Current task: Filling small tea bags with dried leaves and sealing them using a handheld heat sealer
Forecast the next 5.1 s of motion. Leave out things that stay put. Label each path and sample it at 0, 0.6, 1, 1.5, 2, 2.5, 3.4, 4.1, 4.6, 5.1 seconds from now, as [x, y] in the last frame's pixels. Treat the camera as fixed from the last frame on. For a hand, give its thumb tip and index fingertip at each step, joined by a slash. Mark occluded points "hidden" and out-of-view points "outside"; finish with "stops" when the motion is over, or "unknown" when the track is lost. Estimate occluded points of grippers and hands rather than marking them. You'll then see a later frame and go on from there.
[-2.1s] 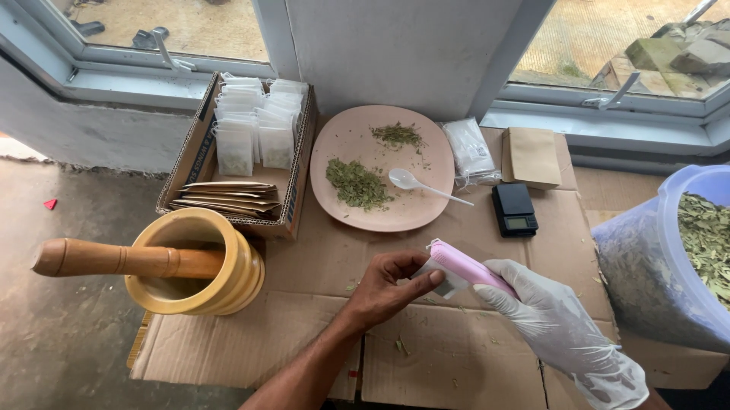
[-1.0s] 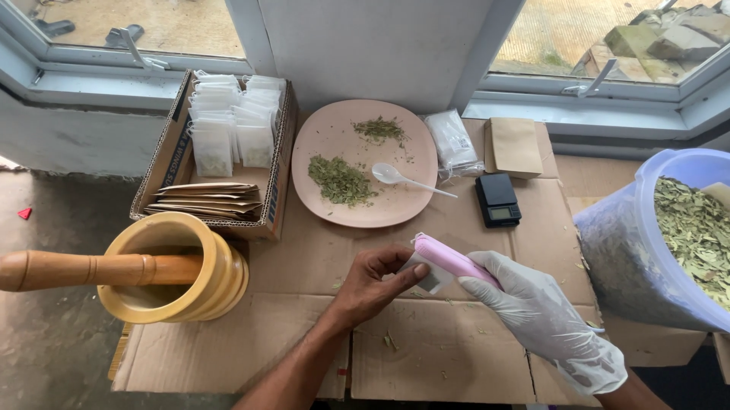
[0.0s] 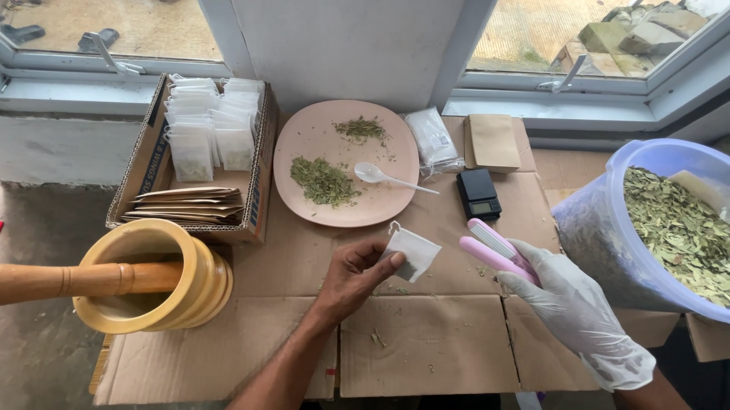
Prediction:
pink handheld heat sealer: [505, 259] [523, 270] [531, 268] [541, 267] stops
white filled tea bag: [411, 254] [402, 248] [402, 248] [402, 248] [403, 247] [403, 249] [419, 273] [426, 300] [421, 281] [423, 267]
brown paper pouch: [493, 141] [493, 141] [493, 141] [493, 141] [495, 138] [509, 126] [433, 262] [420, 293] [404, 303] [409, 285]
left hand: [399, 258]/[407, 254] [391, 252]/[399, 247] [391, 252]/[398, 251] [391, 250]/[400, 245] [395, 250]/[403, 247] [396, 250]/[402, 250] [405, 281]/[411, 276] [412, 301]/[416, 300] [410, 281]/[409, 283] [412, 290]/[415, 269]
right hand: [506, 281]/[510, 245] [510, 287]/[523, 258] [511, 286]/[524, 261] [512, 175]/[508, 141] [504, 168]/[499, 151] [525, 140]/[528, 145] [450, 248]/[446, 255] [425, 281]/[445, 288] [438, 255]/[438, 253] [436, 255]/[443, 265]

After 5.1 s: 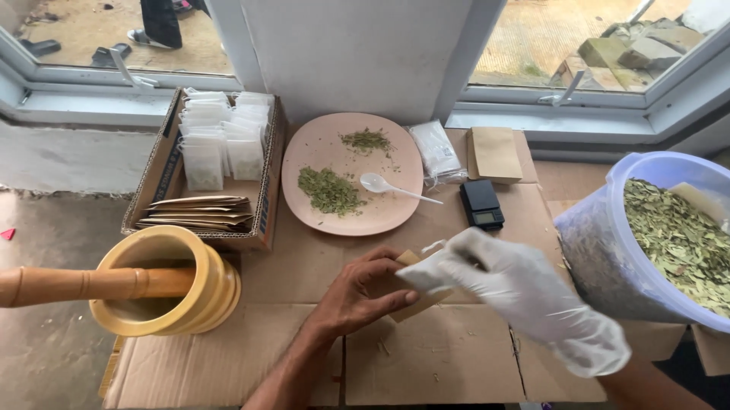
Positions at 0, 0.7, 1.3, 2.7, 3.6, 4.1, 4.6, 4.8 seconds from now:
white filled tea bag: [427, 274] [448, 268] [431, 290] [436, 279] hidden hidden hidden hidden
brown paper pouch: [413, 292] [410, 286] [409, 286] [429, 288] [426, 289] [431, 298] [434, 295] [433, 290]
left hand: [416, 298]/[418, 276] [398, 271]/[416, 257] [401, 274]/[409, 249] [414, 284]/[418, 272] [436, 307]/[434, 282] [436, 318]/[441, 278] [452, 315]/[447, 254] [447, 315]/[442, 240]
right hand: [440, 263]/[446, 273] [453, 260]/[440, 250] [423, 286]/[417, 282] [431, 268]/[448, 291] [450, 270]/[466, 287] [455, 294]/[458, 289] [482, 251]/[443, 273] [451, 287]/[456, 287]

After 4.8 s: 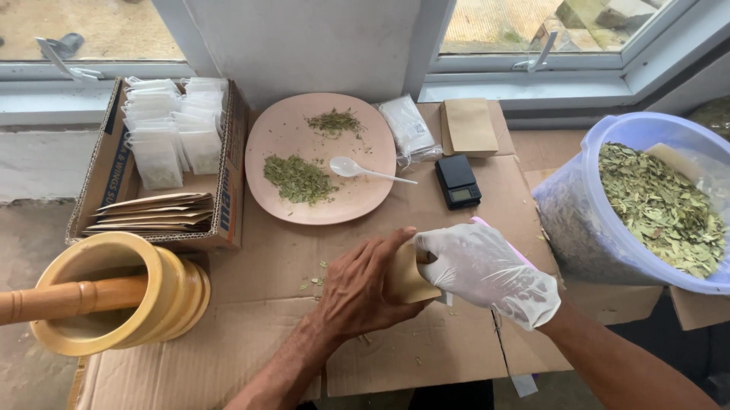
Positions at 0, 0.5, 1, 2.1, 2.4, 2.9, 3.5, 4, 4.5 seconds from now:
white filled tea bag: hidden [460, 234] [437, 248] [396, 252] [399, 248] [396, 243] [377, 247] hidden hidden
brown paper pouch: [408, 277] [401, 277] [402, 278] [380, 260] [376, 256] [376, 250] [369, 250] [371, 251] [396, 269]
left hand: [425, 300]/[413, 224] [428, 300]/[397, 236] [431, 302]/[397, 235] [414, 271]/[369, 226] [412, 266]/[369, 225] [395, 260]/[376, 221] [378, 253]/[370, 222] [381, 254]/[372, 234] [386, 266]/[398, 243]
right hand: [428, 271]/[434, 270] [455, 245]/[463, 237] [446, 251]/[437, 247] [388, 274]/[393, 202] [393, 271]/[395, 244] [385, 260]/[392, 246] [371, 263]/[374, 266] [379, 264]/[378, 257] [409, 271]/[409, 254]

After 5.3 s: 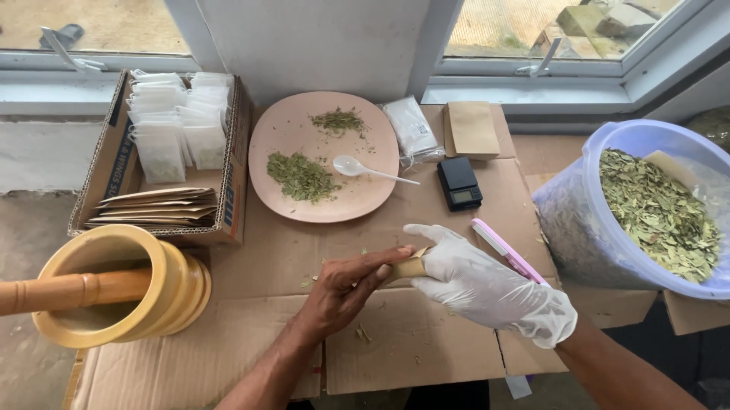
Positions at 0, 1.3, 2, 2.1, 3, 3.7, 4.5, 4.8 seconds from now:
brown paper pouch: [405, 268] [397, 263] [401, 259] [401, 259] [397, 261] [388, 277] [390, 274] [399, 280]
left hand: [386, 270]/[405, 250] [379, 271]/[392, 247] [373, 271]/[384, 240] [373, 270]/[383, 241] [367, 263]/[384, 238] [381, 263]/[400, 251] [376, 273]/[394, 251] [381, 277]/[398, 255]
right hand: [407, 278]/[381, 275] [422, 265]/[415, 256] [439, 234]/[419, 205] [429, 235]/[413, 218] [425, 257]/[418, 248] [414, 277]/[400, 266] [413, 277]/[397, 262] [405, 284]/[404, 281]

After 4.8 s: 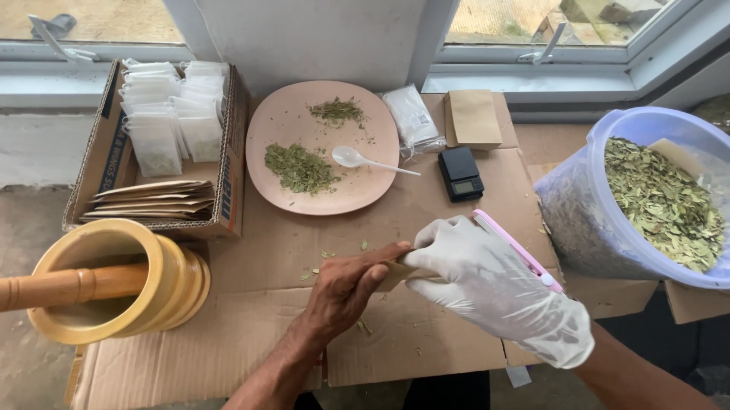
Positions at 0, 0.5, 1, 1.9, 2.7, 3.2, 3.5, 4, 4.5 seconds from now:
brown paper pouch: [401, 272] [388, 274] [398, 269] [396, 258] [384, 266] [392, 269] [385, 271] [383, 278] [386, 278]
left hand: [383, 269]/[400, 247] [385, 252]/[409, 232] [384, 261]/[404, 279] [388, 267]/[364, 290] [386, 243]/[387, 253] [396, 235]/[396, 253] [394, 233]/[391, 250] [387, 233]/[387, 242] [383, 234]/[387, 241]
right hand: [408, 276]/[407, 273] [408, 280]/[413, 287] [425, 278]/[424, 275] [445, 262]/[439, 206] [405, 251]/[408, 248] [400, 244]/[404, 233] [400, 240]/[402, 239] [404, 244]/[405, 242] [407, 238]/[409, 241]

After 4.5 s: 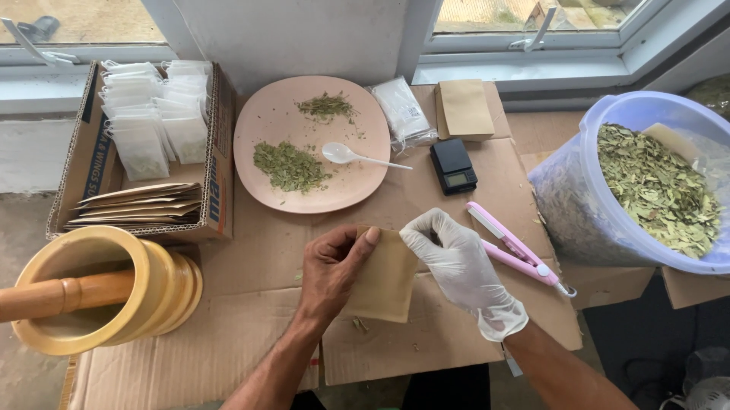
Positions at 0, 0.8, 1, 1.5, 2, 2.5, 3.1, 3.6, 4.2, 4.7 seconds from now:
pink handheld heat sealer: [510, 247] [510, 247] [518, 242] [540, 266] [453, 264] [453, 259] [469, 235] [472, 232] [465, 230] [457, 230]
brown paper pouch: [381, 276] [378, 258] [387, 261] [398, 269] [401, 274] [403, 277] [405, 254] stops
left hand: [376, 232]/[381, 239] [373, 241]/[374, 251] [378, 246]/[376, 260] [387, 254]/[392, 261] [387, 261]/[396, 257] [392, 261]/[396, 266] [399, 269]/[398, 276] [394, 260]/[396, 271] [391, 249]/[405, 254] [391, 247]/[405, 249]
right hand: [401, 235]/[403, 238] [480, 252]/[518, 204] [494, 263]/[525, 222] [466, 277]/[447, 248] [438, 285]/[438, 256] [439, 281]/[441, 258] [452, 241]/[449, 239] [453, 236]/[451, 234] [452, 231]/[451, 228] [448, 231]/[447, 228]

